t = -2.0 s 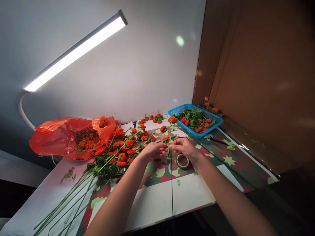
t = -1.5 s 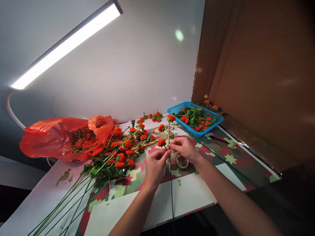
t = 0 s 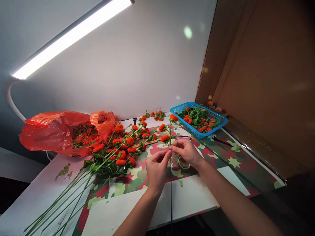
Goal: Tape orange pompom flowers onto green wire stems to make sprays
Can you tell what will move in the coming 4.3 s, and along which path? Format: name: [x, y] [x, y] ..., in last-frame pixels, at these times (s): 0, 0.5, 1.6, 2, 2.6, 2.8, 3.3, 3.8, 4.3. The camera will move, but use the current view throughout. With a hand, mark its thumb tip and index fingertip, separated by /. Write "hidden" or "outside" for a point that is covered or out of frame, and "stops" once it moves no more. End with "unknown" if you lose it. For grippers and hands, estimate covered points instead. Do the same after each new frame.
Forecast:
roll of green floral tape: [184, 163] [184, 163] [183, 164] [183, 166] [184, 166] [184, 167] [178, 168] stops
left hand: [172, 152]/[172, 151] [171, 154]/[173, 156] [170, 152]/[171, 160] [168, 152]/[170, 158] [169, 152]/[170, 157] [169, 153]/[171, 158] [167, 150]/[169, 155] [171, 153]/[171, 156] [171, 153]/[172, 157]

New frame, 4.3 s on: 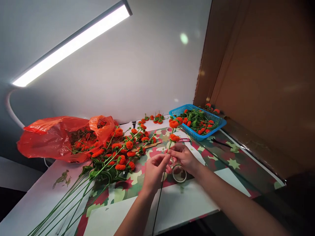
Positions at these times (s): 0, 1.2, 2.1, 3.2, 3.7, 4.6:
roll of green floral tape: [179, 174] [179, 180] [177, 180] [177, 180] [180, 177] [178, 171]
left hand: [171, 156]/[172, 161] [168, 153]/[168, 160] [168, 153]/[166, 148] [166, 150]/[164, 149] [172, 159]/[171, 161] [169, 157]/[170, 159]
right hand: [168, 151]/[167, 154] [168, 151]/[167, 158] [169, 160]/[168, 163] [167, 159]/[167, 164] [169, 153]/[171, 157] [167, 153]/[170, 156]

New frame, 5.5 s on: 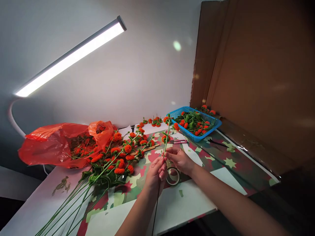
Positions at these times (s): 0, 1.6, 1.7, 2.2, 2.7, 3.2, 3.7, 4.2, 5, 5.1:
orange pompom flower spray on green wire stem: [164, 155] [169, 148] [170, 147] [170, 146] [170, 146] [171, 145] [170, 148] [167, 150] [164, 151] [164, 151]
roll of green floral tape: [172, 176] [177, 169] [178, 169] [178, 164] [177, 164] [178, 165] [177, 166] [176, 166] [175, 174] [175, 174]
left hand: [165, 157]/[166, 161] [171, 122]/[171, 122] [176, 123]/[177, 122] [157, 120]/[160, 119] [162, 117]/[160, 119] [165, 138]/[164, 141] [171, 152]/[171, 155] [168, 155]/[168, 157] [162, 147]/[162, 149] [163, 147]/[163, 149]
right hand: [165, 154]/[164, 154] [168, 145]/[165, 150] [169, 145]/[166, 149] [169, 144]/[165, 148] [170, 144]/[166, 147] [170, 143]/[168, 146] [169, 145]/[169, 149] [167, 149]/[168, 154] [164, 153]/[166, 157] [164, 153]/[166, 157]

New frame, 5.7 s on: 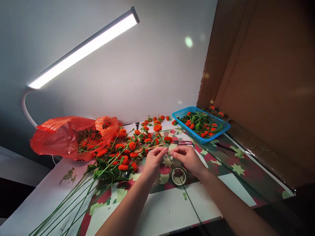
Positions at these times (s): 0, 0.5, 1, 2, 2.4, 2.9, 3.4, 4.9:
orange pompom flower spray on green wire stem: [167, 153] [168, 156] [168, 153] [168, 154] [172, 152] [190, 142] [194, 142] [188, 148]
roll of green floral tape: [179, 176] [181, 175] [179, 174] [178, 182] [181, 175] [196, 163] [200, 162] [191, 168]
left hand: [168, 149]/[167, 152] [169, 151]/[165, 157] [169, 150]/[171, 151] [169, 152]/[167, 152] [169, 147]/[171, 146] [201, 124]/[200, 121] [203, 117]/[201, 119] [168, 153]/[171, 146]
right hand: [169, 153]/[170, 155] [168, 157]/[167, 158] [168, 155]/[169, 158] [168, 156]/[170, 160] [172, 150]/[173, 154] [190, 143]/[190, 146] [195, 141]/[194, 145] [189, 146]/[190, 148]

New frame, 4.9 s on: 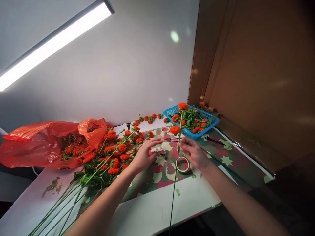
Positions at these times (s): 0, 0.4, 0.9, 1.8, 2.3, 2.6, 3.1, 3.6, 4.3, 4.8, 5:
orange pompom flower spray on green wire stem: [179, 146] [160, 149] [156, 151] [164, 152] [161, 152] [162, 152] [162, 153] [163, 156] [164, 154] [166, 153] [166, 153]
roll of green floral tape: [183, 165] [176, 167] [174, 167] [178, 163] [179, 165] [177, 166] [177, 167] [177, 170] [178, 166] stops
left hand: [159, 152]/[163, 145] [162, 146]/[162, 146] [155, 146]/[155, 149] [166, 155]/[166, 156] [164, 154]/[163, 158] [163, 154]/[163, 158] [163, 154]/[163, 158] [163, 159]/[165, 162] [166, 156]/[168, 161] [163, 155]/[166, 153] [163, 158]/[167, 151]
right hand: [180, 143]/[181, 145] [157, 150]/[161, 153] [154, 152]/[158, 154] [163, 150]/[165, 153] [162, 151]/[162, 152] [163, 151]/[162, 153] [162, 150]/[162, 154] [164, 154]/[164, 157] [163, 152]/[165, 155] [165, 151]/[168, 154] [165, 150]/[169, 153]

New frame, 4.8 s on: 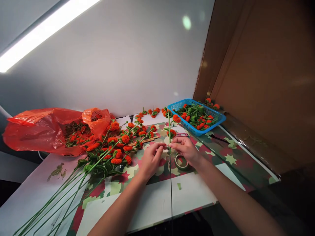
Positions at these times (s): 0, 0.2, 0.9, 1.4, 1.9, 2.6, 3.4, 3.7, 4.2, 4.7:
orange pompom flower spray on green wire stem: [170, 147] [170, 147] [170, 146] [169, 148] [168, 147] [168, 147] [163, 145] [164, 145] [167, 146] [168, 150]
small green leaf sprig: hidden [166, 144] [164, 144] [163, 146] [165, 145] [164, 144] [161, 139] [161, 141] [165, 141] [169, 143]
left hand: [166, 149]/[169, 147] [166, 152]/[170, 146] [166, 148]/[164, 148] [164, 148]/[166, 147] [165, 148]/[168, 145] [167, 147]/[167, 148] [167, 146]/[164, 144] [166, 147]/[164, 146] [169, 149]/[169, 148] [168, 151]/[168, 155]
right hand: [169, 144]/[172, 148] [169, 144]/[173, 147] [169, 144]/[172, 148] [168, 147]/[172, 150] [168, 147]/[170, 150] [166, 146]/[169, 150] [166, 143]/[164, 146] [166, 144]/[165, 144] [167, 146]/[170, 149] [169, 149]/[169, 149]

